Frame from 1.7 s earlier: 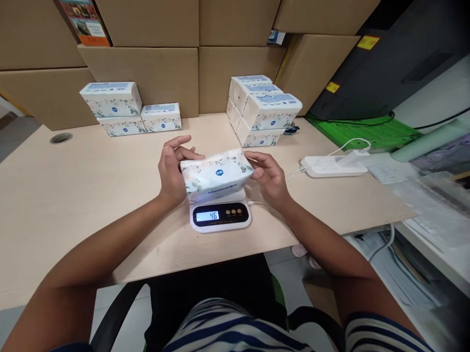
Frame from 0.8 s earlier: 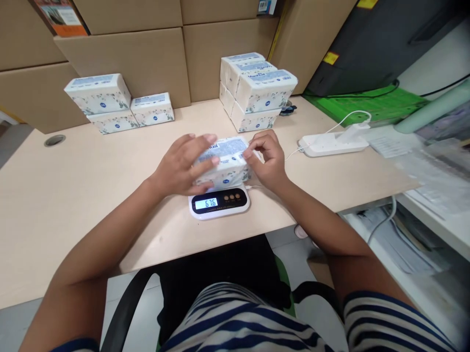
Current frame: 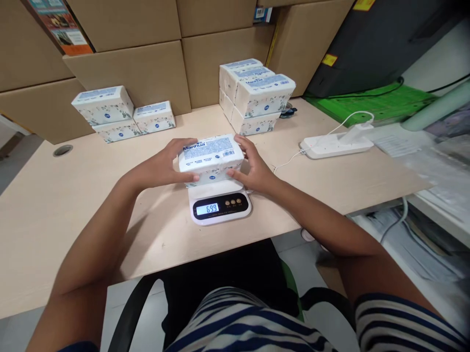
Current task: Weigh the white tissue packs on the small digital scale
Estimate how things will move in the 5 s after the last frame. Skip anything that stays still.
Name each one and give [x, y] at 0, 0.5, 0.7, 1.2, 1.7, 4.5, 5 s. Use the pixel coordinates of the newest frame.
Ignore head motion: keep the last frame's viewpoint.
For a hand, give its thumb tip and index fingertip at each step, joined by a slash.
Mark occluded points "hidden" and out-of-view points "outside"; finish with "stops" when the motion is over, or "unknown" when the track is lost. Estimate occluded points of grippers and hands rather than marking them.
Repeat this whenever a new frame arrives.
white tissue pack: [211, 160] [245, 153] [266, 147] [270, 136] [267, 130] [272, 134] [272, 134]
white tissue pack: [154, 117] [154, 117] [154, 117] [154, 117] [154, 117] [145, 195] [146, 177]
left hand: [200, 181]/[198, 143] [234, 171]/[223, 122] [260, 158]/[248, 109] [273, 149]/[283, 130] [268, 144]/[278, 122] [155, 186]/[135, 168] [165, 194]/[134, 144]
right hand: [226, 177]/[229, 140] [287, 128]/[274, 114] [336, 131]/[355, 75] [336, 134]/[391, 80] [305, 132]/[347, 88] [253, 137]/[259, 109] [234, 154]/[226, 155]

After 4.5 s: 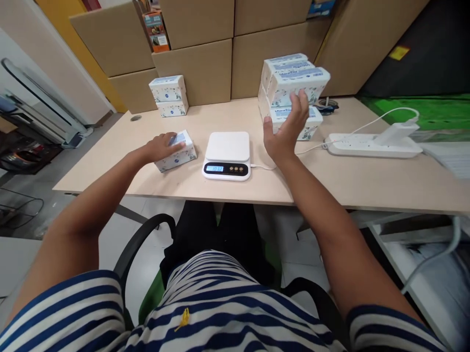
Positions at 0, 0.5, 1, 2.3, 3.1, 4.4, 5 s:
white tissue pack: [175, 151] [178, 138] [229, 131] stops
left hand: [183, 144]/[174, 131] [188, 152]/[177, 113] [228, 147]/[237, 105] [185, 121]/[200, 128] [184, 121]/[199, 128] [206, 141]/[214, 128] [210, 146]/[213, 127]
right hand: [266, 116]/[279, 93] [245, 128]/[245, 134] [249, 124]/[247, 126] [289, 118]/[301, 103] [274, 117]/[292, 98] [255, 124]/[271, 103] [255, 118]/[244, 140]

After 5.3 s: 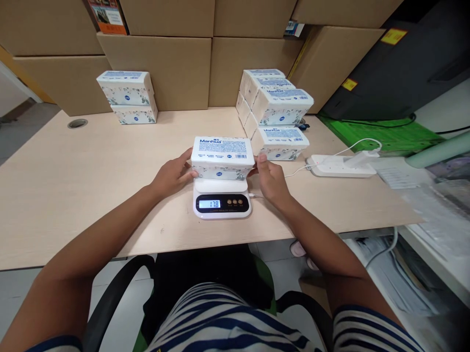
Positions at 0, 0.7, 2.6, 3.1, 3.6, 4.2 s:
white tissue pack: [222, 157] [223, 154] [293, 126] stops
white tissue pack: [125, 88] [125, 88] [125, 88] [125, 88] [120, 98] [91, 69]
left hand: [200, 172]/[197, 147] [198, 174]/[195, 143] [175, 145]/[164, 136] [96, 111]/[96, 117] [111, 106]/[118, 100] [91, 63]/[83, 59]
right hand: [261, 153]/[241, 169] [240, 168]/[237, 156] [286, 147]/[340, 131] [278, 155]/[348, 127] [163, 117]/[177, 106] [117, 85]/[127, 73]

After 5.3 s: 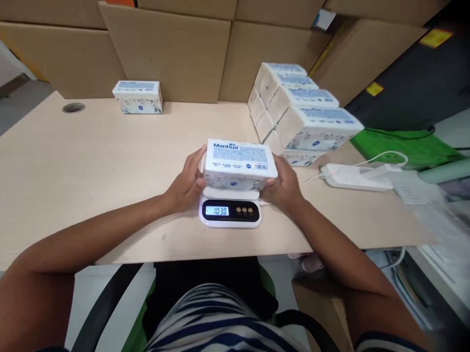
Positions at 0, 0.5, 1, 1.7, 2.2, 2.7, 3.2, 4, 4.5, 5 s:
white tissue pack: [238, 164] [247, 164] [234, 163] [235, 106] [234, 103] stops
white tissue pack: [139, 98] [139, 98] [139, 98] [139, 98] [139, 98] [139, 98] [139, 98] [141, 110] [125, 128] [151, 134]
right hand: [264, 181]/[256, 152] [255, 192]/[278, 135] [233, 183]/[229, 153] [234, 118]/[228, 101] [229, 116]/[229, 98] [225, 112]/[227, 95] [217, 106]/[222, 97] [150, 125]/[147, 103] [138, 147]/[138, 121] [171, 151]/[150, 109]

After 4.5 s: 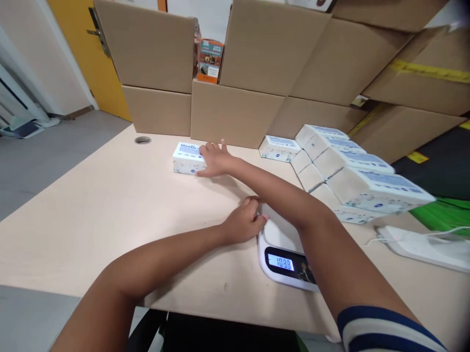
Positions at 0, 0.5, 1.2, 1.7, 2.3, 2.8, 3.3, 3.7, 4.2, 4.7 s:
white tissue pack: [191, 158] [217, 168] [310, 213] [312, 212] [310, 210] [310, 210] [310, 210] [300, 210] [293, 138] [282, 136]
left hand: [269, 216]/[268, 205] [262, 211]/[264, 198] [260, 212]/[269, 202] [260, 212]/[277, 205] [263, 210]/[276, 206] [261, 210]/[273, 205] [261, 211]/[275, 204] [257, 211]/[270, 201] [255, 210]/[253, 188] [258, 209]/[254, 190]
right hand: [196, 176]/[199, 153] [231, 185]/[218, 146] [320, 236]/[311, 204] [318, 235]/[308, 206] [358, 256]/[329, 210] [384, 249]/[386, 219] [313, 240]/[310, 221] [299, 230]/[293, 201] [302, 143]/[282, 123] [283, 140]/[278, 124]

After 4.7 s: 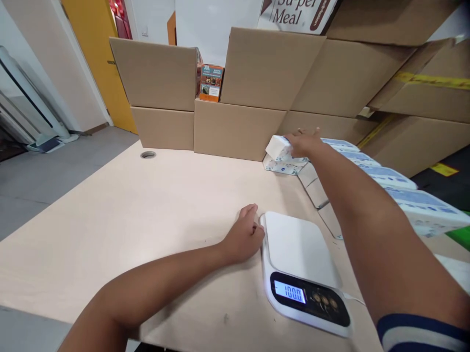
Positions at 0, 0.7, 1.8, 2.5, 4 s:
white tissue pack: [286, 149] [289, 148] [343, 174] stops
right hand: [287, 153]/[281, 137] [268, 146]/[292, 138] [320, 238]/[309, 209] [320, 252]/[309, 243] [321, 252]/[307, 246]

